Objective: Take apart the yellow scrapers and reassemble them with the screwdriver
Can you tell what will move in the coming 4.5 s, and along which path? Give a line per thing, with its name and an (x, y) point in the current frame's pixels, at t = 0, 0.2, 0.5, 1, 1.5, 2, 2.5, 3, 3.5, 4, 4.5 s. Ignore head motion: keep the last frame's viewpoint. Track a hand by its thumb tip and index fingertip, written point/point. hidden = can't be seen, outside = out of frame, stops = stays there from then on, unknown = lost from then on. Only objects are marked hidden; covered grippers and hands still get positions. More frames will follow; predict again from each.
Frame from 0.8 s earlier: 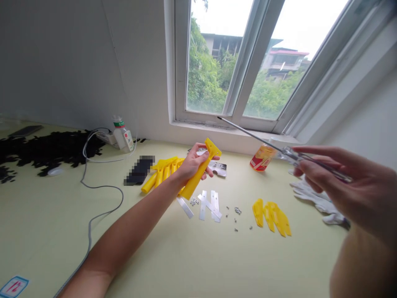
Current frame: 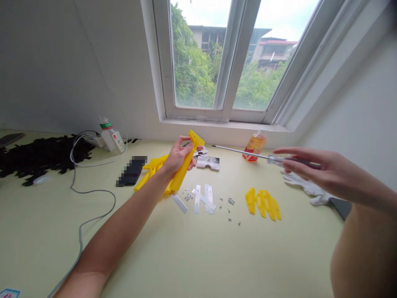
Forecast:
yellow scraper: (185, 166) (183, 164) (173, 149) (166, 143) (175, 153) (200, 178) (200, 180) (201, 179) (200, 180) (198, 176) (191, 170)
screwdriver with clear and purple handle: (267, 157) (251, 160) (233, 162) (240, 215) (242, 185) (235, 144) (232, 142) (229, 148) (231, 143) (223, 151) (230, 159)
left hand: (197, 142)/(192, 141) (194, 141)/(189, 139) (179, 129)/(174, 127) (168, 125)/(165, 121) (184, 134)/(181, 132) (216, 159)/(214, 159) (217, 161)/(213, 160) (217, 161)/(213, 161) (217, 164)/(215, 163) (210, 157)/(204, 157) (201, 151)/(197, 152)

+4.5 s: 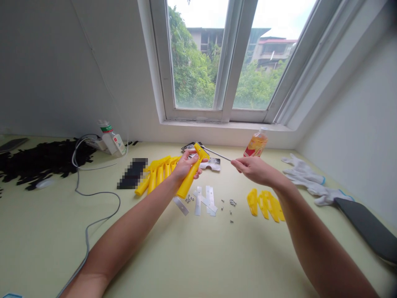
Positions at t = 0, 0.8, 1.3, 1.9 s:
yellow scraper: (192, 172) (190, 173) (188, 170) (182, 165)
left hand: (201, 153)/(197, 153) (203, 154)/(198, 154) (199, 152)/(199, 151) (198, 150)/(193, 145)
right hand: (232, 161)/(244, 173) (232, 166)/(245, 179) (241, 172)/(234, 169) (248, 171)/(237, 161)

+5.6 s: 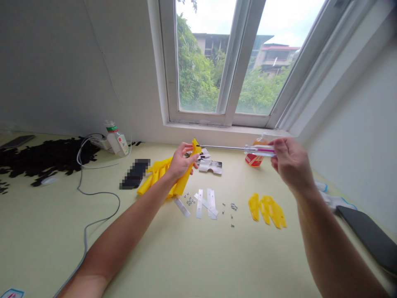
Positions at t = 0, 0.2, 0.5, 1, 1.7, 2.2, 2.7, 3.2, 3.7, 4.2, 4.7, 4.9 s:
yellow scraper: (187, 170) (186, 170) (186, 170) (186, 169) (187, 170) (189, 171) (188, 172) (188, 173) (186, 165) (182, 162) (185, 161) (187, 163)
screwdriver with clear and purple handle: hidden (243, 148) (243, 148) (242, 148) (244, 148) (245, 151) (247, 151) (246, 150) (235, 148) (244, 159) (243, 172) (243, 172)
left hand: (201, 154)/(194, 150) (202, 154)/(194, 150) (201, 154)/(193, 149) (200, 153)/(193, 149) (202, 154)/(194, 150) (204, 156)/(196, 153) (202, 156)/(196, 153) (202, 156)/(197, 152) (192, 150)/(188, 143) (185, 145)/(186, 140) (186, 150)/(187, 146) (189, 152)/(190, 148)

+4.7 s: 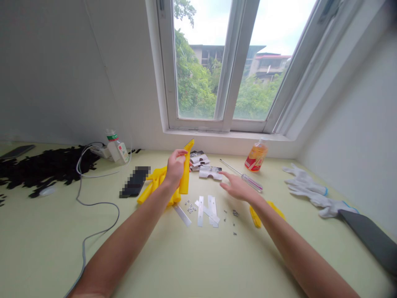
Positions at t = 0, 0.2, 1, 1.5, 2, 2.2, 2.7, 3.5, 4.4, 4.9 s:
yellow scraper: (185, 168) (187, 170) (184, 164) (180, 156) (191, 159) (194, 160) (202, 170) (228, 201) (213, 184) (212, 184)
black and white cardboard sleeve: (210, 172) (210, 172) (206, 176) (203, 181) (204, 183) (204, 183) (204, 183) (217, 169) (200, 184) (198, 186)
left hand: (186, 157)/(187, 153) (189, 159)/(190, 156) (183, 155)/(179, 152) (179, 150)/(174, 146) (195, 154)/(188, 150) (197, 155)/(190, 150) (206, 161)/(197, 150) (214, 170)/(214, 164) (201, 182)/(202, 179) unknown
right hand: (223, 184)/(221, 173) (215, 190)/(212, 180) (218, 177)/(216, 175) (216, 180)/(214, 181) (214, 178)/(212, 175) (214, 178)/(215, 172) (211, 183)/(213, 177) (227, 166)/(235, 155) (223, 179)/(221, 179) (198, 163)/(201, 156)

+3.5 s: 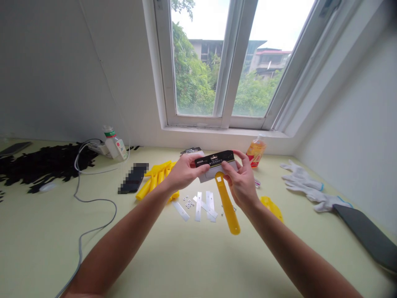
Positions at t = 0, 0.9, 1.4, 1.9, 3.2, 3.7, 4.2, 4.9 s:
yellow scraper: (225, 195) (211, 179) stops
black and white cardboard sleeve: (215, 164) (198, 179) stops
metal scraper blade: (181, 210) (181, 210) (181, 210) (181, 210) (180, 227) (203, 297) (192, 233) (183, 175)
left hand: (212, 165)/(212, 159) (199, 177)/(200, 174) unknown
right hand: (224, 161)/(233, 150) (221, 174)/(219, 174) (196, 158)/(199, 152) unknown

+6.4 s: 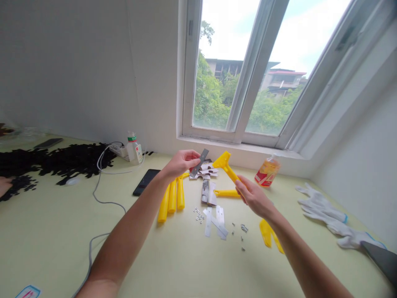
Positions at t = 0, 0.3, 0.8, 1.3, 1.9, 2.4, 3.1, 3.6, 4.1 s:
metal scraper blade: (200, 162) (203, 164) (206, 168) (210, 165) (217, 169) (218, 168) (217, 171) stops
yellow scraper: (232, 175) (242, 181) (232, 187) (229, 189) stops
left hand: (203, 161)/(201, 161) (208, 163)/(205, 161) (211, 167)/(208, 161) (211, 167)/(211, 164) (216, 174)/(218, 176) (218, 174)/(221, 173) (218, 173)/(216, 165) stops
right hand: (235, 183)/(232, 182) (235, 185)/(238, 185) (227, 193)/(234, 196) (227, 198)/(233, 199) (225, 197)/(231, 199) (225, 196)/(232, 198) (224, 198)/(231, 200) stops

